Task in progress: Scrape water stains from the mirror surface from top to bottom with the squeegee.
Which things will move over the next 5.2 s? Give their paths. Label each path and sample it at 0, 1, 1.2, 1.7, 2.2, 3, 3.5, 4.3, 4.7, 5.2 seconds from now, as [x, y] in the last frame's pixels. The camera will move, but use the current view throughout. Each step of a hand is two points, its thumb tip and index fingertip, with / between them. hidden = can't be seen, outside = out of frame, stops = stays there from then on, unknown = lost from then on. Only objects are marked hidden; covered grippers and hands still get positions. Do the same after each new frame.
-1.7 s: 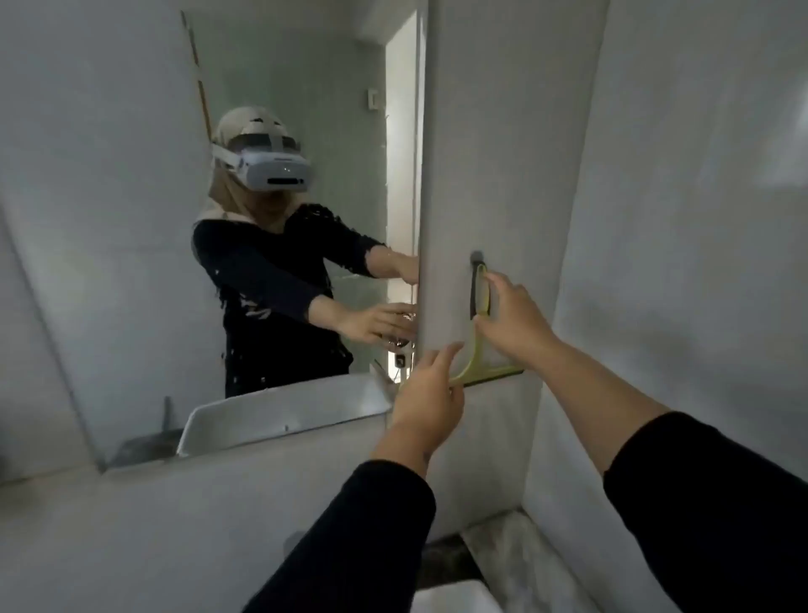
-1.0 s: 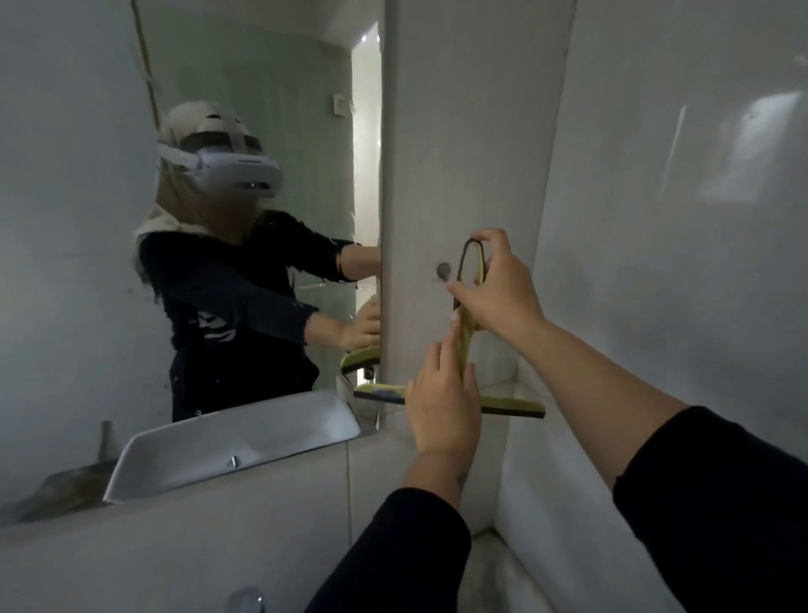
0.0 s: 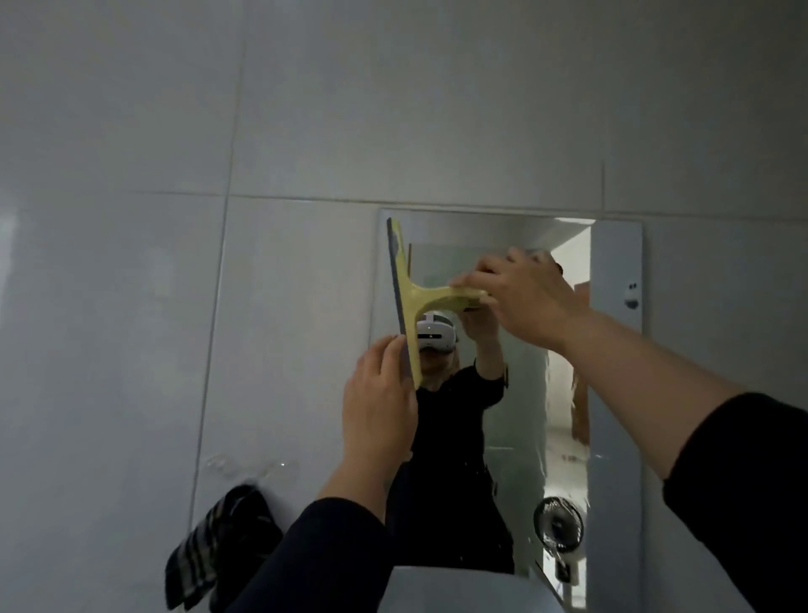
yellow squeegee: [436, 298] [511, 234] [555, 240] [610, 271] [552, 311] [463, 341] [560, 351] [540, 414] [465, 434] [497, 439]
left hand: [408, 378]/[403, 338] [444, 382]/[391, 325] [443, 382]/[390, 326] [444, 384]/[389, 328] [439, 383]/[388, 327] [407, 398]/[369, 346] [434, 405]/[407, 343] [434, 382]/[404, 345] [422, 379]/[408, 346] [439, 417]/[413, 371]
right hand: [483, 292]/[450, 275] [550, 241]/[510, 220] [595, 261]/[557, 228] [616, 292]/[607, 259] [540, 328]/[551, 297] [481, 358]/[453, 326] [583, 370]/[551, 339] [533, 439]/[535, 402] [472, 462]/[463, 417] [507, 437]/[482, 426]

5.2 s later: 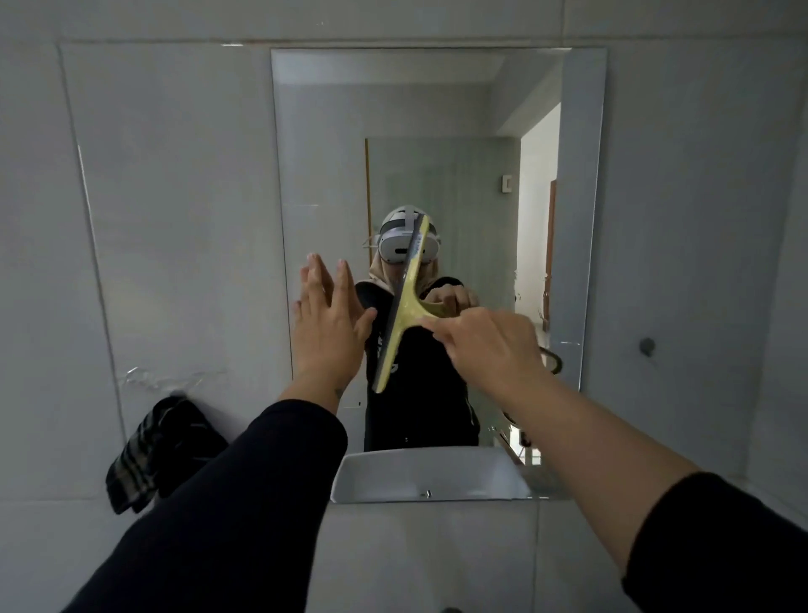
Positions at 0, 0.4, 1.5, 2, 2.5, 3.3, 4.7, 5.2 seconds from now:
yellow squeegee: [428, 320] [508, 302] [360, 396] [371, 386] [526, 372] [483, 456] [394, 470] [499, 465]
left hand: [371, 306]/[337, 259] [367, 320]/[336, 259] [295, 326]/[288, 272] [317, 374]/[308, 317] [371, 366]/[369, 310] [371, 368]/[367, 311] [330, 415]/[332, 351] [381, 418]/[377, 367]
right hand: [437, 316]/[413, 309] [523, 316]/[494, 290] [388, 402]/[345, 373] [397, 385]/[346, 372] [547, 383]/[509, 354] [483, 479]/[481, 443] [422, 478]/[379, 450] [523, 484]/[484, 449]

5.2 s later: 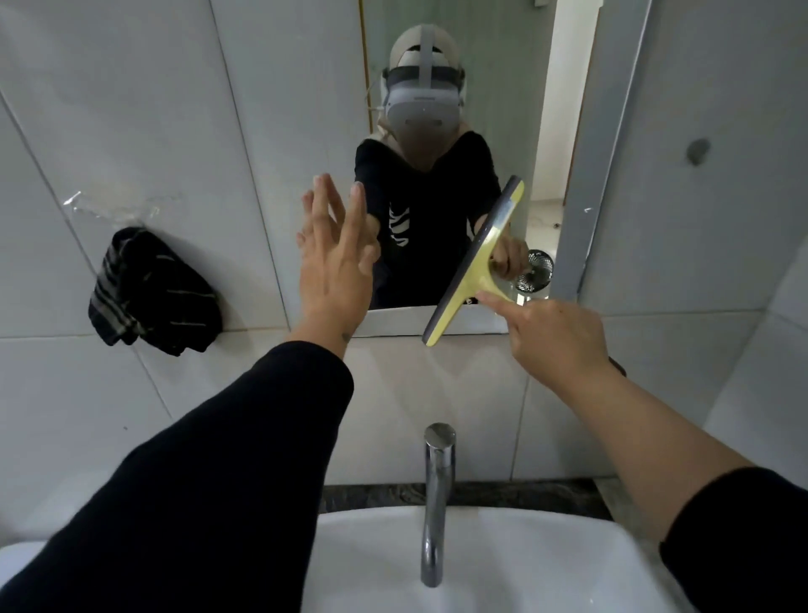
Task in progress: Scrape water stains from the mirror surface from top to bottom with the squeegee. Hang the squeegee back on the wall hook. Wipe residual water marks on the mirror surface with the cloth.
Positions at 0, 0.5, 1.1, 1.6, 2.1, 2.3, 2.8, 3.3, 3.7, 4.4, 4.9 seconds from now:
yellow squeegee: [494, 293] [547, 330] [569, 388] [618, 396] [685, 299] [689, 286] [683, 254] [674, 245] [674, 245] hidden hidden
black striped cloth: [154, 293] [154, 293] [154, 293] [154, 293] [154, 293] [154, 293] [154, 293] [154, 293] [154, 293] [170, 298] [171, 263]
left hand: [364, 248]/[354, 183] [391, 258]/[378, 194] [394, 259]/[377, 191] [585, 430]/[623, 376] [635, 351]/[680, 292] [639, 363]/[681, 292] [629, 327]/[672, 253] [564, 308]/[584, 303] [282, 309]/[304, 298] [146, 273]/[115, 247] [88, 208]/[98, 217]
right hand: [519, 311]/[478, 278] [556, 353]/[534, 317] [575, 397]/[558, 362] [631, 405]/[636, 376] [759, 192]/[805, 158] [723, 196]/[769, 176] [668, 188]/[697, 166] [591, 235]/[591, 214] [346, 265]/[337, 262] [140, 248]/[131, 223] [149, 184]/[114, 164]

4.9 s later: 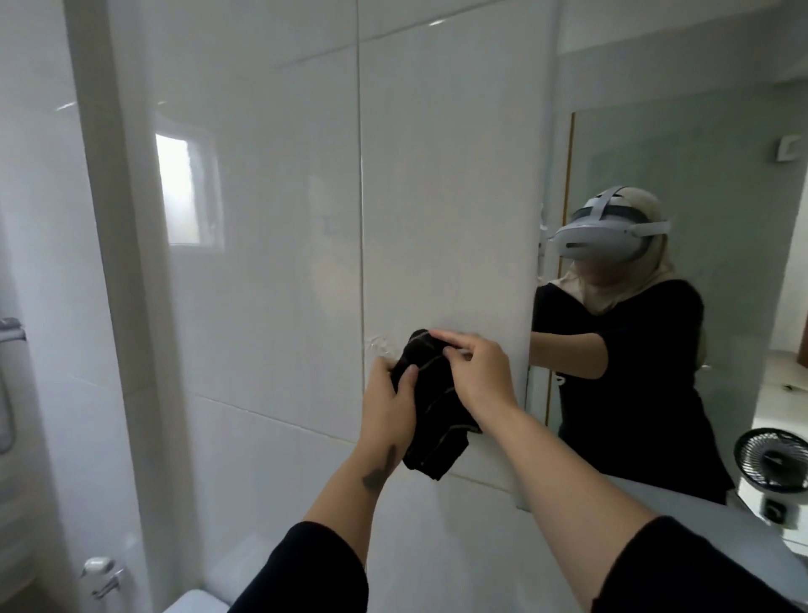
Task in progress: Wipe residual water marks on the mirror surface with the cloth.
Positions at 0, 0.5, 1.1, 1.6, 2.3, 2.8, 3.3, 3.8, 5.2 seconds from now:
black striped cloth: [432, 404] [586, 265] [622, 76] [610, 56] outside outside [795, 109] [580, 212] outside
left hand: [410, 363]/[412, 370] [565, 204]/[573, 179] [609, 283]/[567, 181] [611, 278]/[566, 180] [614, 287]/[570, 179] [611, 290]/[563, 179] [610, 292]/[564, 183] [566, 326]/[507, 253] [559, 346]/[533, 260]
right hand: [449, 347]/[428, 328] [601, 202]/[607, 148] [577, 66]/[572, 9] [541, 61]/outside outside outside [709, 100]/[754, 26] [526, 232]/[523, 177] [805, 340]/outside

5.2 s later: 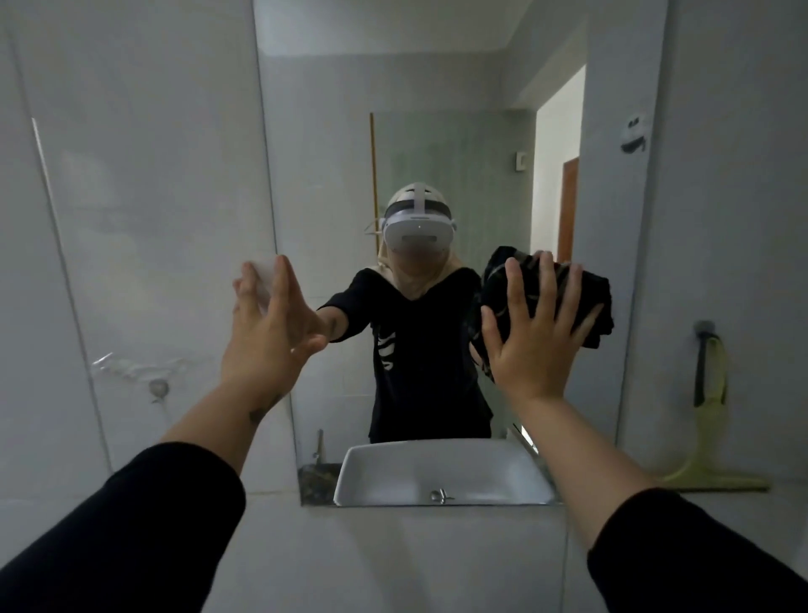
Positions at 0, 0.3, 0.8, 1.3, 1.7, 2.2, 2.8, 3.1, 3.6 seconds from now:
black striped cloth: [540, 310] [419, 287] [330, 360] [459, 366] [577, 398] [556, 474] [366, 444] [319, 485] [181, 518]
left hand: [320, 336]/[275, 250] [322, 332]/[275, 251] [301, 427]/[250, 366] [319, 430]/[284, 368] [321, 432]/[284, 368] [323, 430]/[281, 371] [288, 466]/[271, 412] [238, 516]/[221, 468] [107, 475]/[135, 471]
right hand: [487, 305]/[512, 259] [356, 298]/[361, 243] [285, 390]/[273, 338] [407, 386]/[407, 338] [527, 395]/[545, 351] [507, 472]/[524, 431] [327, 465]/[323, 417] [297, 506]/[255, 494] [157, 481]/[123, 450]

